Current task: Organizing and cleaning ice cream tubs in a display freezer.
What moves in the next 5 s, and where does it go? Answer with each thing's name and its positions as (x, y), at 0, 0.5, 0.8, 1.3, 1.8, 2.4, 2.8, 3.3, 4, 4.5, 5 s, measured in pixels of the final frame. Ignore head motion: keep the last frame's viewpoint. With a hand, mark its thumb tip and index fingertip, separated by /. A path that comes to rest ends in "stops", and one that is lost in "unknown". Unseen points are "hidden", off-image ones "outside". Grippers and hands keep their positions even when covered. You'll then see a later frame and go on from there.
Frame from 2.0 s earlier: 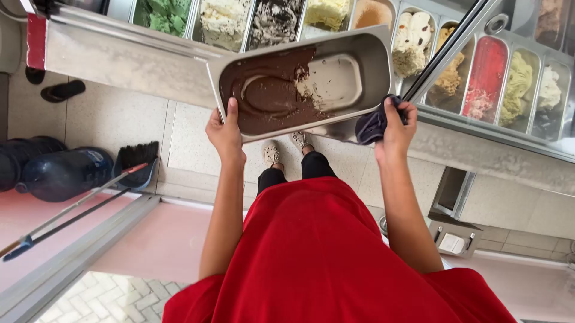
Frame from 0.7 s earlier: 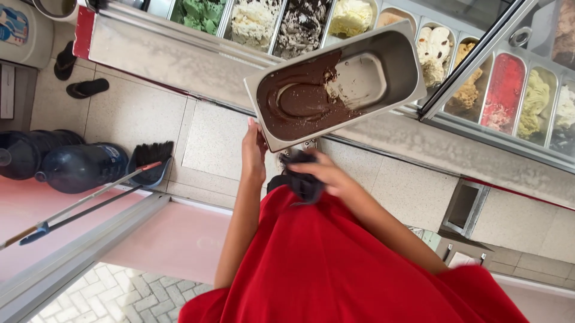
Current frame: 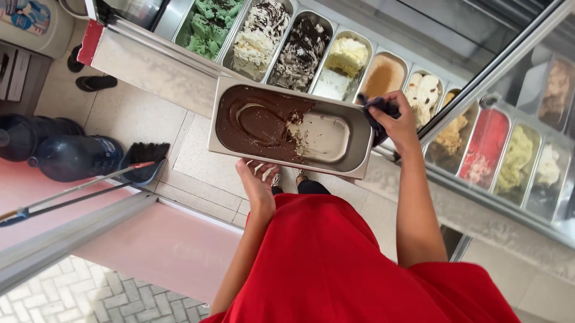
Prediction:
steel tub of brown chocolate ice cream: (294, 127) (278, 141) (274, 142) (240, 134) (239, 133) (237, 120) (263, 24) (302, 0) outside (311, 8) outside
dark cleaning cloth: (379, 117) (332, 138) (261, 46) (258, 51) (327, 166) (324, 183) stops
left hand: (236, 160)/(248, 155) (222, 122)/(232, 132) (222, 111)/(235, 123) (195, 90)/(199, 109) (201, 80)/(205, 99) (202, 60)/(209, 79) (239, 79)/(231, 88) (267, 46)/(267, 52) outside/(259, 11) outside (295, 61)/(327, 58)
right hand: (366, 106)/(379, 100) (317, 136)/(326, 127) (250, 56)/(260, 38) (237, 60)/(245, 43) (296, 185)/(307, 163) (248, 155)/(257, 152) (279, 66)/(283, 54) (317, 18)/(319, 13) (313, 23)/(319, 18) (316, 46)/(323, 46) (275, 74)/(269, 54)

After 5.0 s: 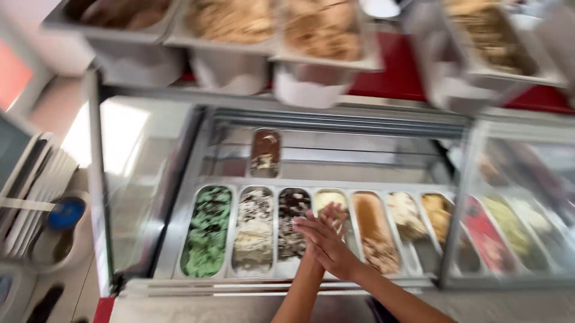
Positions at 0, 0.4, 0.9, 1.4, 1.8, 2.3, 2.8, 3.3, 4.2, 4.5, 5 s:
steel tub of black ice cream: hidden outside outside outside outside outside (499, 291) (309, 295) (300, 281) (302, 268) (299, 263)
dark cleaning cloth: (382, 311) (382, 311) (382, 311) (382, 311) (382, 311) (382, 311) (382, 311) (382, 311) (288, 210) (346, 251) outside
left hand: (304, 218)/(330, 204) (490, 316)/(511, 321) (546, 252)/(563, 253) (535, 184)/(542, 181) (517, 163)/(521, 159) outside/(564, 143) (409, 258)/(414, 254) (246, 251)/(246, 264) (248, 251)/(248, 252) (242, 250)/(245, 263) (238, 260)/(237, 266)
right hand: (308, 245)/(293, 228) (509, 318)/(479, 287) outside outside outside outside outside (356, 297)/(370, 308) (288, 207)/(288, 205) (337, 251)/(338, 243) outside

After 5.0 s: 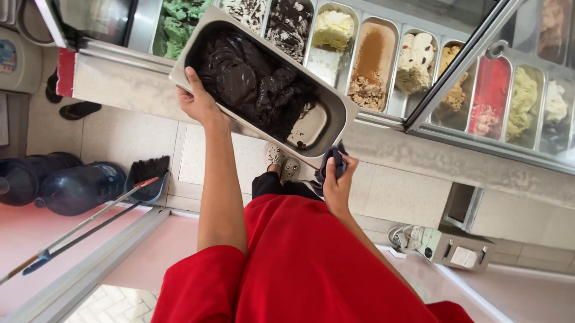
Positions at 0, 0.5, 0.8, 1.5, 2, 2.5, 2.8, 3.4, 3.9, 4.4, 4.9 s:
steel tub of black ice cream: (264, 88) (267, 93) (271, 106) (266, 105) (264, 95) (258, 91) (252, 98) (250, 107) (229, 115) (221, 113) (219, 112)
dark cleaning cloth: (331, 169) (338, 181) (359, 182) (341, 152) (304, 138) (216, 158) (318, 145) (299, 88) (281, 97) (156, 51) (215, 21)
left hand: (189, 64)/(191, 72) (189, 80)/(192, 78) (195, 116)/(200, 123) (209, 106)/(199, 114) (216, 118)/(206, 124) (209, 109)/(199, 122) (199, 106)/(187, 113) (129, 95)/(161, 92) (132, 54)/(170, 60) (125, 48)/(172, 55) (133, 55)/(179, 66)
right hand: (331, 160)/(337, 158) (323, 192)/(328, 179) (357, 176)/(365, 166) (358, 137)/(364, 141) (304, 117)/(316, 131) (212, 136)/(231, 146) (312, 119)/(324, 130) (286, 99)/(294, 81) (258, 80)/(272, 80) (154, 63)/(144, 46) (200, 23)/(200, 8)

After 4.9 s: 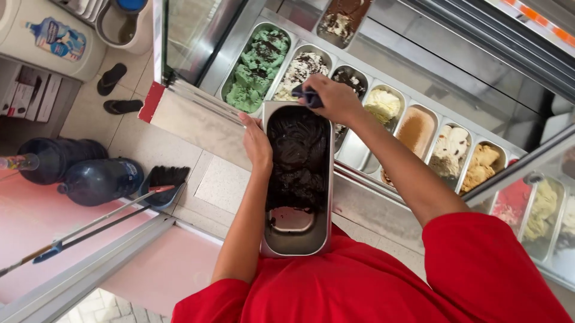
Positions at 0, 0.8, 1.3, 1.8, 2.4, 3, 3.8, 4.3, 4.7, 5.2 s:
steel tub of black ice cream: (297, 178) (296, 177) (307, 169) (369, 98) (378, 65) (376, 61) (374, 66) (380, 57) stops
dark cleaning cloth: (308, 95) (379, 196) (380, 204) stops
left hand: (241, 115)/(269, 125) (241, 112)/(265, 127) (262, 206)/(282, 216) (332, 98)/(328, 108) (336, 61)/(332, 62) (326, 54)/(311, 59) (323, 59)/(321, 54) (330, 49)/(320, 46) (333, 122)/(365, 117) (451, 259)/(461, 245)
right hand: (302, 100)/(307, 89) (365, 197)/(370, 184) (328, 206)/(334, 201) (380, 135)/(388, 123) (387, 85)/(395, 79) (384, 83)/(392, 77) (371, 89)/(379, 90) (364, 78)/(369, 70) (314, 151)/(308, 152) (475, 231)/(488, 213)

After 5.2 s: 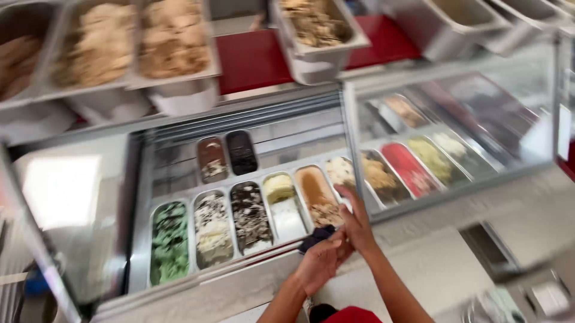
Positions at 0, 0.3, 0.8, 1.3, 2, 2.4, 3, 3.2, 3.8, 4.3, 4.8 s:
steel tub of olive-green ice cream: hidden (570, 35) (570, 35) outside outside outside (435, 204) (389, 249) (326, 210) (307, 198) (287, 215)
dark cleaning cloth: (317, 239) (317, 239) (317, 239) (317, 239) (317, 239) (317, 239) (317, 239) (313, 229) (300, 200) (243, 225) (270, 225)
left hand: (338, 244)/(352, 226) (419, 226)/(417, 239) (487, 158)/(492, 156) (477, 114)/(483, 121) (558, 42)/(553, 61) (529, 129)/(522, 139) (365, 192)/(363, 195) (333, 236)/(331, 262) (286, 231)/(292, 247) (283, 240)/(284, 241) (255, 238)/(256, 250)
right hand: (342, 208)/(337, 189) (461, 202)/(465, 190) (554, 116)/(553, 106) outside outside outside (457, 249)/(414, 234) (395, 260)/(388, 285) (300, 178)/(294, 181) (265, 157)/(251, 174) (272, 194)/(272, 197)

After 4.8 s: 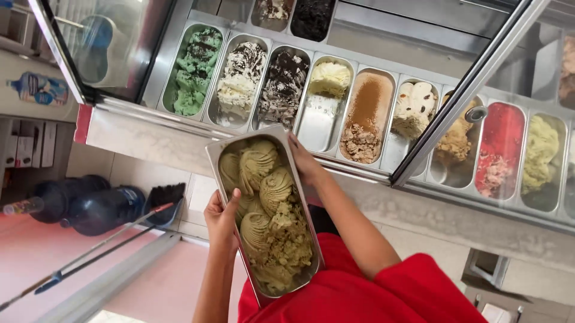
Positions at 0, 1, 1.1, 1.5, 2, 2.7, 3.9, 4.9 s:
steel tub of olive-green ice cream: (265, 215) (224, 165) (224, 165) (218, 145) (207, 189) stops
dark cleaning cloth: (261, 173) (304, 208) (305, 208) (293, 254) (410, 305) outside (457, 320) (399, 314)
left hand: (236, 188)/(231, 201) (191, 169)/(192, 172) (189, 169)/(193, 173) (174, 160)/(177, 163) (271, 312)/(285, 298) outside outside (372, 253)/(368, 263)
right hand: (288, 136)/(290, 133) (299, 173)/(306, 174) (302, 174)/(313, 171) (293, 228)/(296, 228) (436, 277)/(414, 273) (438, 296)/(423, 291) (443, 291)/(442, 270) (419, 311)/(418, 294)

